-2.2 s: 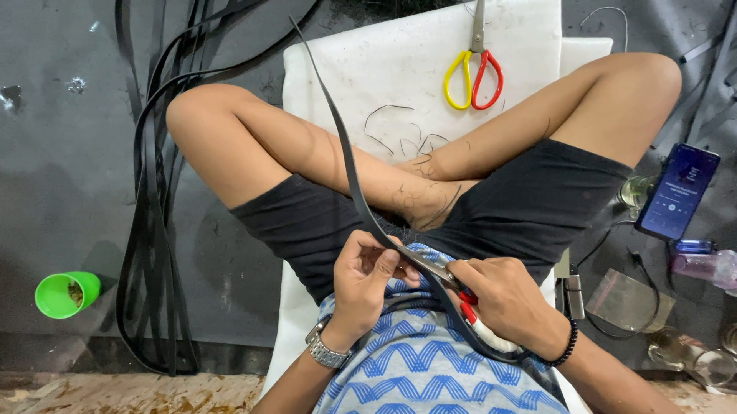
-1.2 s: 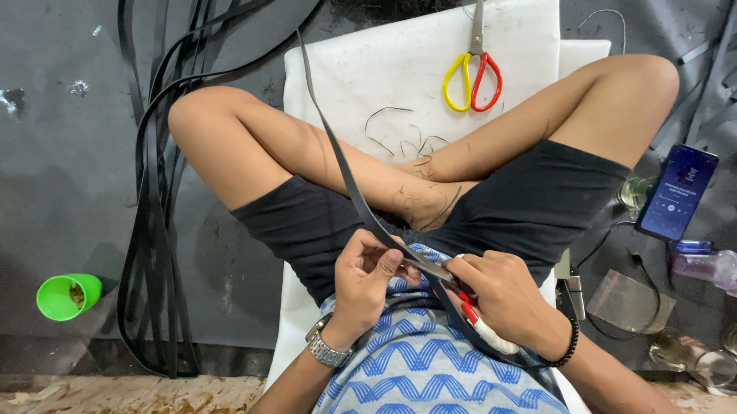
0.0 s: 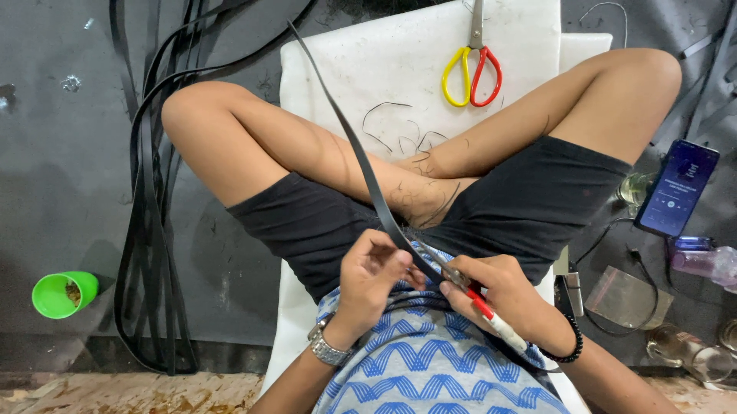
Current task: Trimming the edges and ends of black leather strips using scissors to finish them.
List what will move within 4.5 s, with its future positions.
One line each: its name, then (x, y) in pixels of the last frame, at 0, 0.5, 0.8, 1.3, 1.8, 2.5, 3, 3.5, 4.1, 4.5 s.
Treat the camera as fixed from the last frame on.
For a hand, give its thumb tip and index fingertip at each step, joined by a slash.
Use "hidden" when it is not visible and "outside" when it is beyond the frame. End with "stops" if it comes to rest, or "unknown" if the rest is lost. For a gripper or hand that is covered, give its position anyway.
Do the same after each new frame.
red scissors with white-wrapped handles: (470, 293) (469, 289) (459, 290) (456, 289) (463, 291) (454, 289) (456, 289) (473, 282) (480, 278) (455, 290)
long black leather strip: (391, 230) (370, 227) (375, 231) (377, 234) (390, 238) (379, 238) (380, 240) (396, 247) (394, 253) (383, 242)
left hand: (402, 256)/(398, 250) (375, 234)/(375, 232) (391, 251)/(386, 242) (399, 258)/(396, 249) (388, 251)/(390, 241) (386, 251)/(387, 242) (390, 253)/(392, 243) (399, 259)/(400, 249) (366, 235)/(372, 233) (388, 249)/(388, 242)
right hand: (445, 290)/(445, 284) (455, 287)/(459, 268) (447, 285)/(457, 280) (446, 287)/(456, 281) (438, 289)/(440, 286) (442, 284)/(448, 271) (448, 283)/(454, 277) (446, 280)/(450, 280) (461, 274)/(465, 259) (446, 286)/(454, 278)

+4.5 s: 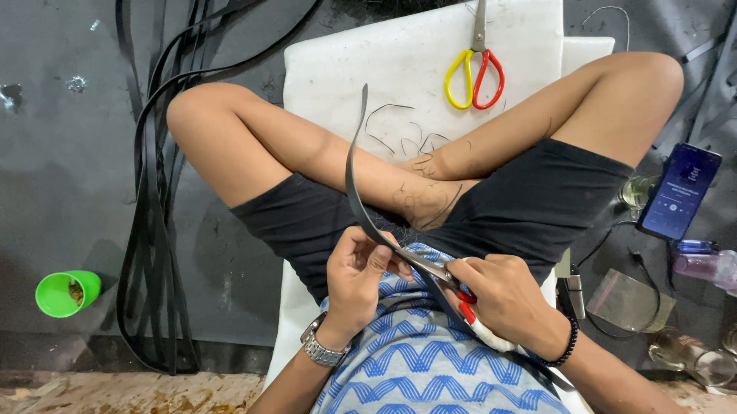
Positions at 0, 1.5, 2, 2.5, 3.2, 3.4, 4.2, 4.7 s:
red scissors with white-wrapped handles: (457, 291) (458, 287) (456, 288) (456, 288) (473, 281) (464, 291) (461, 289) (459, 287)
long black leather strip: (386, 243) (375, 236) (386, 242) (387, 245) (406, 257) (413, 259) (394, 244) (395, 246)
left hand: (390, 250)/(390, 242) (369, 227)/(375, 229) (387, 248)/(386, 242) (393, 253)/(391, 243) (400, 251)/(405, 255) (401, 248)/(402, 247) (381, 238)/(380, 232) (389, 247)/(386, 240)
right hand: (448, 287)/(456, 279) (447, 288)/(446, 267) (446, 284)/(453, 274) (447, 284)/(456, 278) (446, 279)/(445, 275) (439, 288)/(441, 284) (448, 288)/(455, 275) (449, 282)/(454, 270)

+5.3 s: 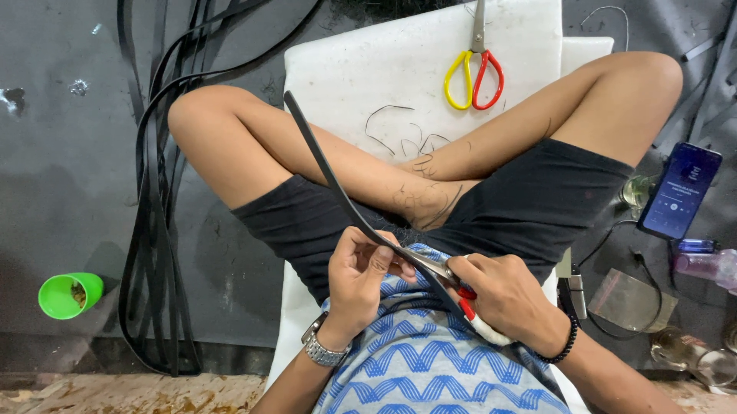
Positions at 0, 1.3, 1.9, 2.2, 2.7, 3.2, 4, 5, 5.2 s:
red scissors with white-wrapped handles: (458, 289) (484, 278) (456, 287) (457, 288) (455, 285) (456, 283) (470, 288) (454, 282) (456, 282)
long black leather strip: (395, 248) (397, 256) (392, 245) (396, 249) (397, 248) (409, 258) (421, 261) (423, 269) (426, 272)
left hand: (392, 252)/(388, 242) (347, 224)/(352, 216) (378, 242)/(373, 235) (377, 242)/(373, 236) (401, 256)/(400, 249) (411, 263)/(410, 257) (417, 267)/(417, 261) (385, 238)/(391, 238) (387, 241)/(392, 241)
right hand: (450, 284)/(457, 274) (452, 280)/(456, 285) (443, 281)/(449, 268) (444, 284)/(455, 274) (446, 281)/(450, 266) (447, 281)/(453, 265) (443, 285)/(441, 283) (443, 279)/(443, 262) (450, 277)/(449, 266)

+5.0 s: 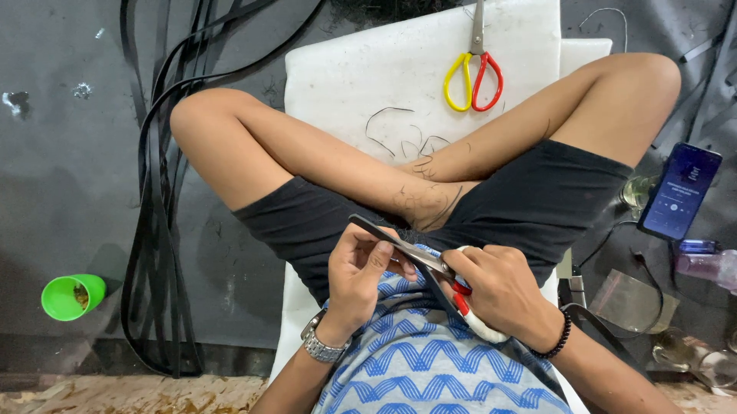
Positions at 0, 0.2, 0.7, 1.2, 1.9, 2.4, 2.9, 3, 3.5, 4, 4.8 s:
red scissors with white-wrapped handles: (454, 283) (456, 283) (455, 282) (454, 281) (465, 293) (464, 277) (451, 282) (453, 282) (455, 282) (513, 214) (522, 221)
long black leather strip: (423, 270) (426, 273) (431, 278) (439, 289) (433, 272) (427, 277) (434, 288) (434, 288) (437, 287) (459, 290) (495, 292)
left hand: (385, 240)/(391, 240) (387, 242)/(392, 242) (405, 255)/(410, 254) (422, 269)/(426, 272) (415, 261)/(420, 256) (373, 235)/(384, 239) (384, 240)/(395, 245) (384, 240)/(395, 246) (386, 241)/(397, 245) (378, 230)/(380, 221) (387, 241)/(369, 238)
right hand: (444, 280)/(443, 263) (450, 278)/(449, 267) (448, 280)/(443, 265) (446, 277)/(442, 261) (441, 290)/(440, 273) (444, 278)/(448, 253) (445, 283)/(442, 263) (447, 281)/(444, 262) (449, 279)/(450, 261) (512, 224)/(523, 202) (467, 257)/(450, 271)

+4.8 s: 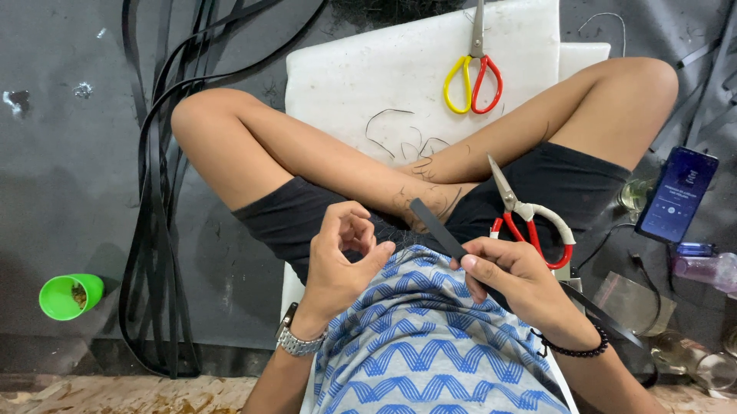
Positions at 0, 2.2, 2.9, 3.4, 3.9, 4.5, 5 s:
red scissors with white-wrapped handles: (518, 215) (518, 215) (513, 226) (465, 291) stops
long black leather strip: (495, 292) (290, 89) (348, 131) (359, 146) (359, 156) (360, 158) (366, 158)
left hand: (389, 240)/(371, 237) (317, 164)/(322, 154) (389, 223)/(385, 199) (412, 256)/(402, 231) (414, 260)/(402, 237) (412, 263)/(400, 237) (419, 268)/(408, 240)
right hand: (468, 257)/(451, 271) outside (510, 257)/(523, 217) (439, 310)/(453, 271) (441, 309)/(452, 270) (443, 304)/(452, 276) (444, 300)/(455, 277)

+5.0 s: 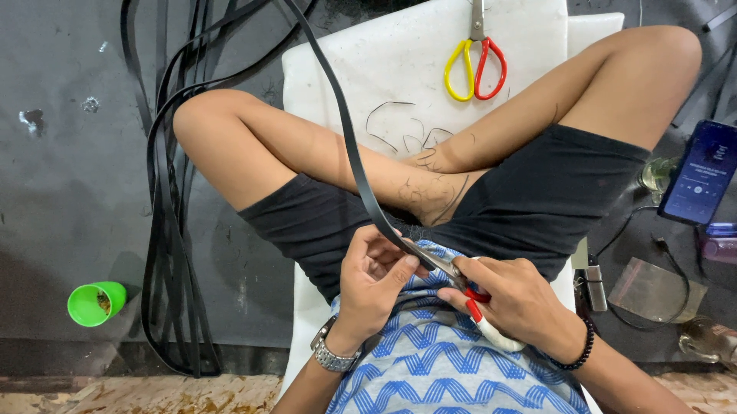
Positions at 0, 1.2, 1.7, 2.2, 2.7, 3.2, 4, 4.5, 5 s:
red scissors with white-wrapped handles: (466, 290) (464, 298) (462, 294) (463, 294) (480, 281) (477, 284) (463, 295) (462, 293) (479, 276)
long black leather strip: (354, 155) (337, 166) (346, 171) (353, 174) (357, 181) (356, 182) (349, 189) (360, 189) (369, 193)
left hand: (415, 264)/(402, 236) (381, 243)/(378, 228) (394, 254)/(389, 237) (401, 258)/(397, 241) (401, 259)/(398, 243) (386, 244)/(390, 235) (396, 254)/(393, 244) (405, 261)/(401, 252) (405, 255)/(405, 254)
right hand: (444, 295)/(454, 271) (446, 292)/(449, 273) (449, 293)/(459, 278) (448, 299)/(461, 282) (458, 284)/(457, 271) (444, 284)/(450, 290) (441, 293)/(454, 283) (450, 289)/(453, 276) (453, 275)/(451, 278)

